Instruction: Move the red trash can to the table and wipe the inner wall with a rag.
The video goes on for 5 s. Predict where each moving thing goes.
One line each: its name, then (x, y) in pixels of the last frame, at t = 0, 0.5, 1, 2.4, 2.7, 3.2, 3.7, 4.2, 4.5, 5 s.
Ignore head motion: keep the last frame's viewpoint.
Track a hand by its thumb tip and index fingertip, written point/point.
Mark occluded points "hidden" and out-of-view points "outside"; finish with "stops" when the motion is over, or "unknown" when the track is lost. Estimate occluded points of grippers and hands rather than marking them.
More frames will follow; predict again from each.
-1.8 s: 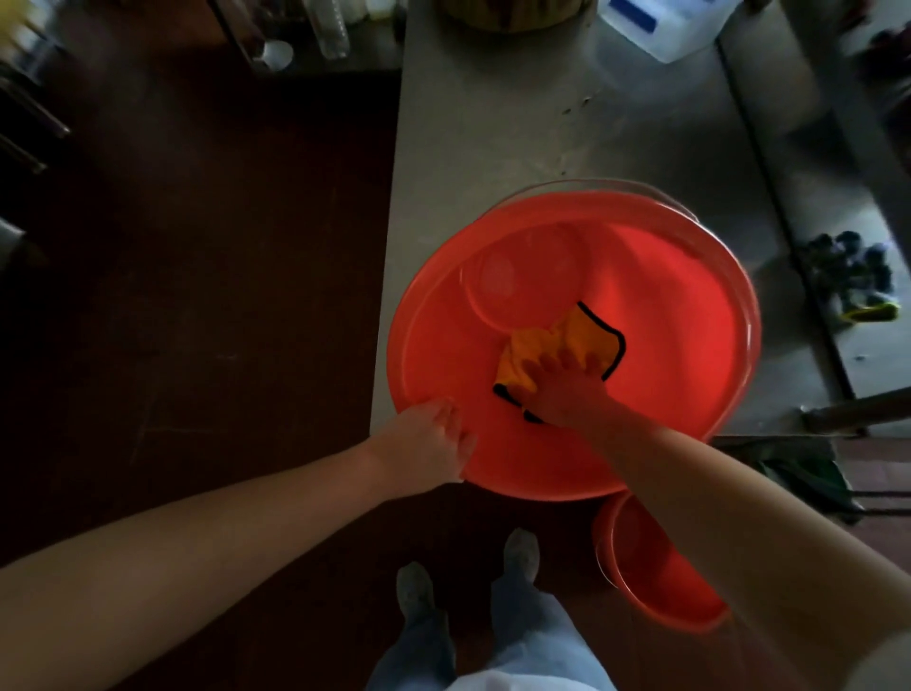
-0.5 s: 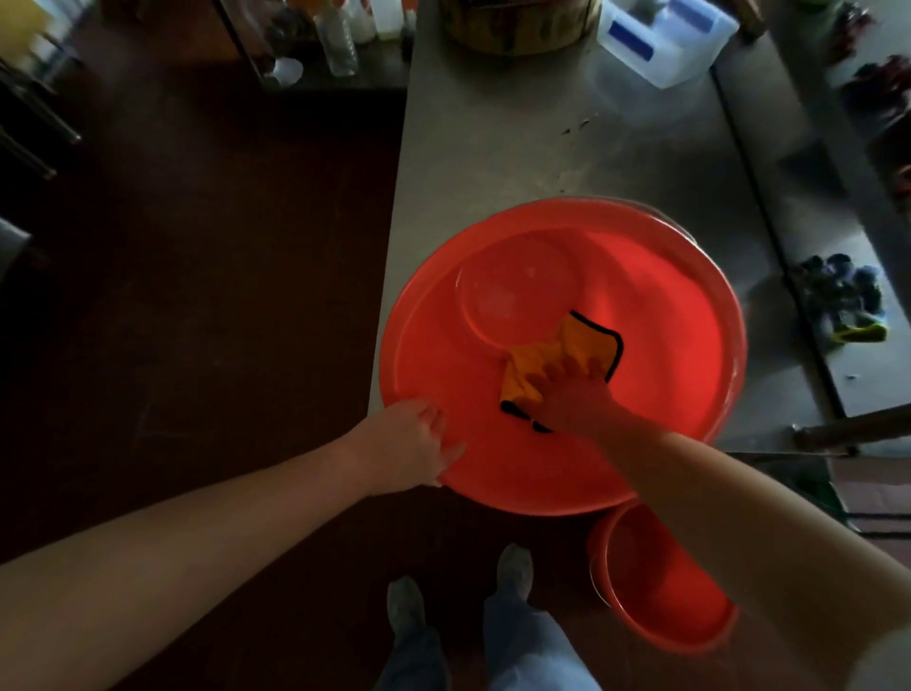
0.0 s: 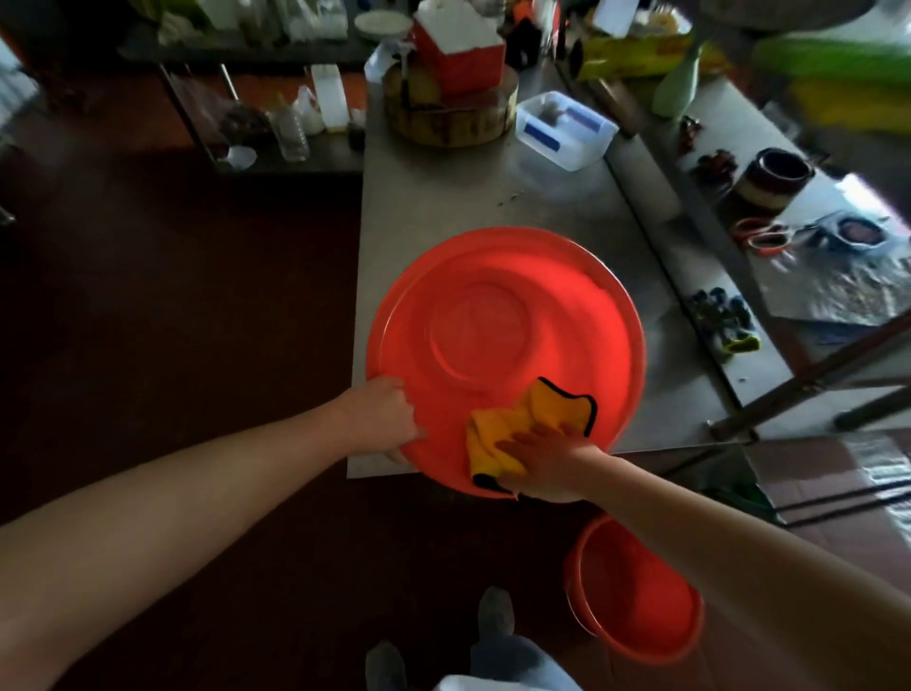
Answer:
red plastic trash can: (505, 360) (486, 365) (499, 341) (533, 366) (530, 360) (535, 364) (532, 369) (537, 376) (536, 391) (536, 390)
yellow rag with black trim: (527, 432) (508, 446) (515, 425) (538, 366) (509, 406) (563, 389) (565, 413) (544, 445) (532, 421) (524, 401)
left hand: (404, 428)/(422, 421) (364, 425)/(386, 412) (405, 422)/(425, 418) (440, 463)/(433, 439) (449, 465)/(432, 456) (457, 456)/(447, 445) (441, 443)/(437, 437) (437, 446)/(426, 439) (425, 456)/(424, 448) (420, 456)/(414, 448)
right hand: (498, 478)/(500, 439) (523, 511)/(490, 459) (537, 482)/(499, 430) (573, 340)/(560, 325) (463, 420)/(473, 403) (525, 430)/(537, 403) (531, 452)/(540, 422) (504, 487)/(515, 452) (498, 457)/(508, 428) (493, 431)/(501, 408)

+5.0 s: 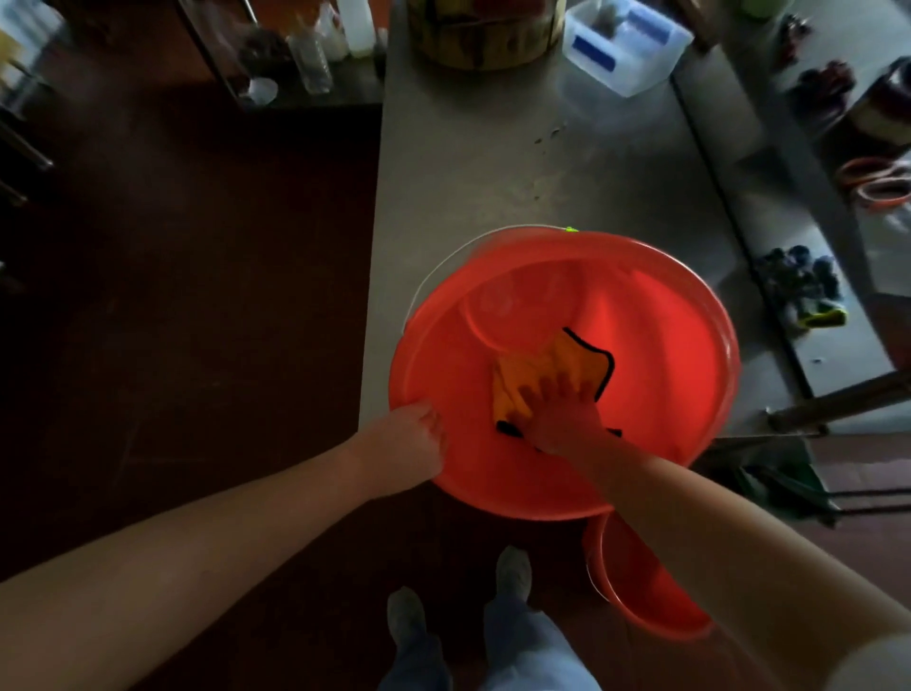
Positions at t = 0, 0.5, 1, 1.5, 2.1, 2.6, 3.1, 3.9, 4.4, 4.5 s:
red plastic trash can: (564, 375) (535, 369) (539, 343) (547, 321) (518, 322) (555, 345) (546, 332) (554, 307) stops
yellow rag with black trim: (551, 379) (548, 438) (548, 390) (549, 381) (531, 422) (531, 410) (526, 385) (535, 404) (559, 407) (556, 407)
left hand: (426, 443)/(421, 434) (418, 467)/(408, 418) (429, 464)/(413, 403) (441, 448)/(420, 384) (404, 436)/(402, 363) (453, 436)/(429, 404) (439, 463)/(429, 397) (490, 443)/(460, 386) (487, 401)/(461, 404) (484, 399)/(460, 401)
right hand: (513, 412)/(525, 384) (510, 483)/(522, 441) (511, 424)/(526, 403) (511, 407)/(530, 387) (507, 487)/(523, 429) (510, 469)/(527, 439) (505, 425)/(519, 362) (567, 424)/(563, 395) (574, 414)/(579, 389) (571, 417)/(575, 392)

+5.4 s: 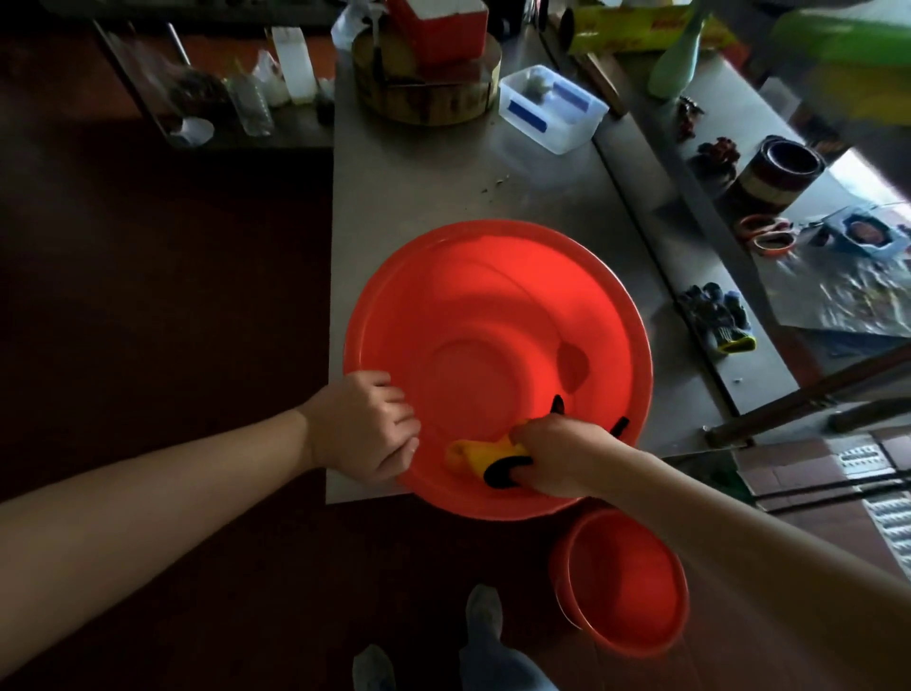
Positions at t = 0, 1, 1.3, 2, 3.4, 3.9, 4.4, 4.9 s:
red plastic trash can: (498, 368) (480, 293) (476, 333) (502, 378) (500, 384) (514, 393) (524, 398) (523, 399)
yellow rag with black trim: (501, 457) (476, 352) (471, 412) (486, 461) (510, 418) (489, 451) (504, 467) (546, 463)
left hand: (418, 436)/(396, 434) (417, 362)/(410, 368) (444, 475)/(415, 433) (452, 541)/(426, 493) (461, 551)/(435, 504) (466, 557)/(444, 504) (474, 559)/(447, 507) (480, 563)/(451, 510)
right hand: (508, 467)/(520, 450) (477, 360)/(508, 356) (477, 436)/(498, 417) (442, 404)/(461, 457) (476, 433)/(474, 413) (459, 483)/(435, 440) (478, 512)/(455, 459) (514, 493)/(516, 461)

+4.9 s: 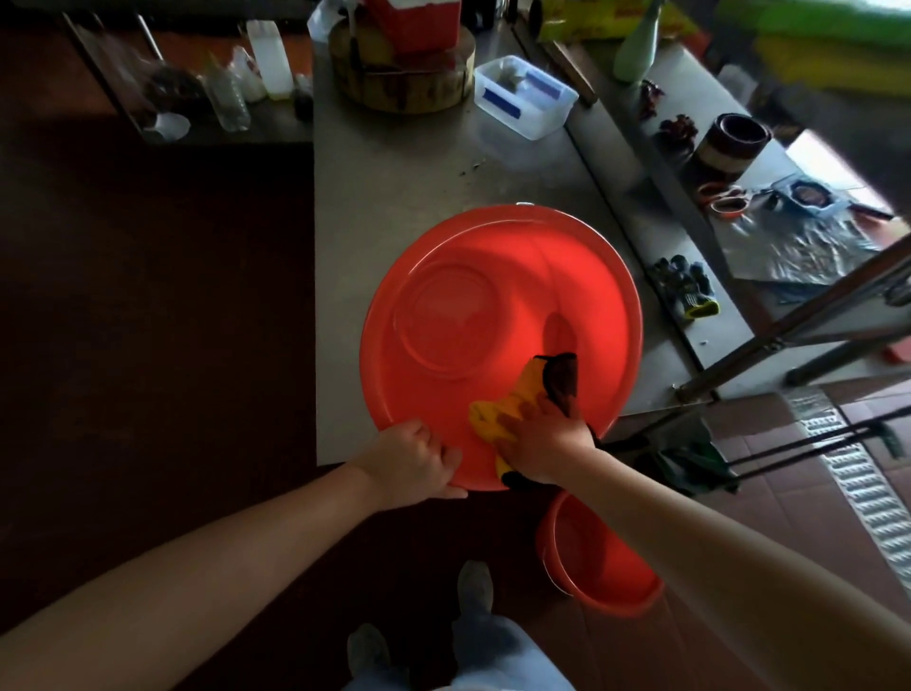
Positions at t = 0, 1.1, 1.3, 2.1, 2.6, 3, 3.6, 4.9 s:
red plastic trash can: (501, 346) (480, 324) (477, 333) (499, 333) (491, 328) (513, 341) (501, 322) (470, 273)
yellow rag with black trim: (525, 409) (469, 376) (481, 399) (484, 363) (510, 402) (513, 375) (503, 378) (476, 358)
left hand: (466, 496)/(437, 452) (453, 479)/(422, 447) (446, 480)/(418, 445) (461, 489)/(433, 455) (452, 482)/(429, 441) (452, 495)/(437, 449) (450, 468)/(429, 427) (379, 351)/(394, 327)
right hand: (496, 436)/(498, 411) (437, 400)/(429, 378) (446, 423)/(448, 402) (452, 395)/(444, 373) (483, 434)/(462, 402) (494, 399)/(485, 403) (478, 420)/(481, 399) (503, 395)/(481, 349)

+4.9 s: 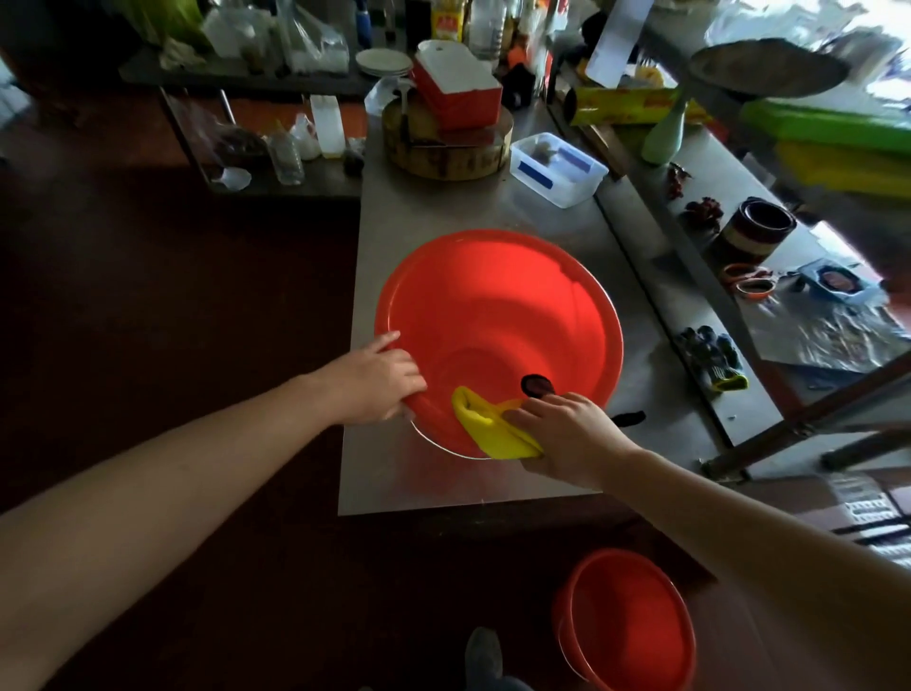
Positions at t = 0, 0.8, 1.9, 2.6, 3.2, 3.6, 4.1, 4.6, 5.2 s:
red plastic trash can: (500, 342) (495, 356) (498, 371) (492, 366) (501, 366) (507, 357) (513, 356) (511, 365) (522, 368)
yellow rag with black trim: (501, 423) (510, 421) (495, 436) (533, 424) (512, 440) (484, 423) (524, 424) (530, 440) (499, 431)
left hand: (409, 410)/(425, 387) (408, 422)/(428, 387) (405, 418)/(421, 405) (398, 412)/(418, 400) (410, 417)/(426, 407) (440, 424)/(442, 407) (408, 401)/(424, 369) (375, 378)/(403, 367) (415, 407)/(436, 397)
right hand: (525, 463)/(507, 415) (527, 455)/(519, 408) (503, 476)/(504, 424) (553, 451)/(540, 410) (529, 471)/(520, 422) (489, 463)/(493, 419) (540, 451)/(539, 411) (545, 464)/(535, 419) (505, 463)/(495, 419)

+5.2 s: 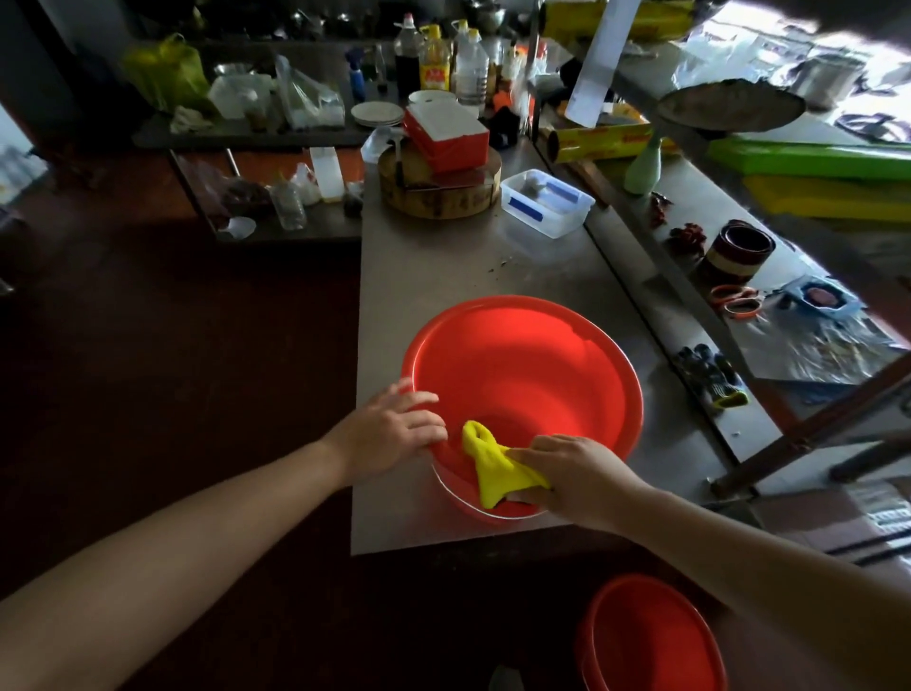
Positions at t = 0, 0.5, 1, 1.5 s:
yellow rag with black trim: (503, 466) (511, 419) (492, 397) (481, 444)
left hand: (422, 446)/(441, 435) (434, 405)/(450, 375) (441, 401)/(455, 379) (402, 373)/(432, 361)
right hand: (510, 497)/(498, 454) (521, 439)/(507, 402) (508, 399)/(496, 387) (485, 449)/(482, 420)

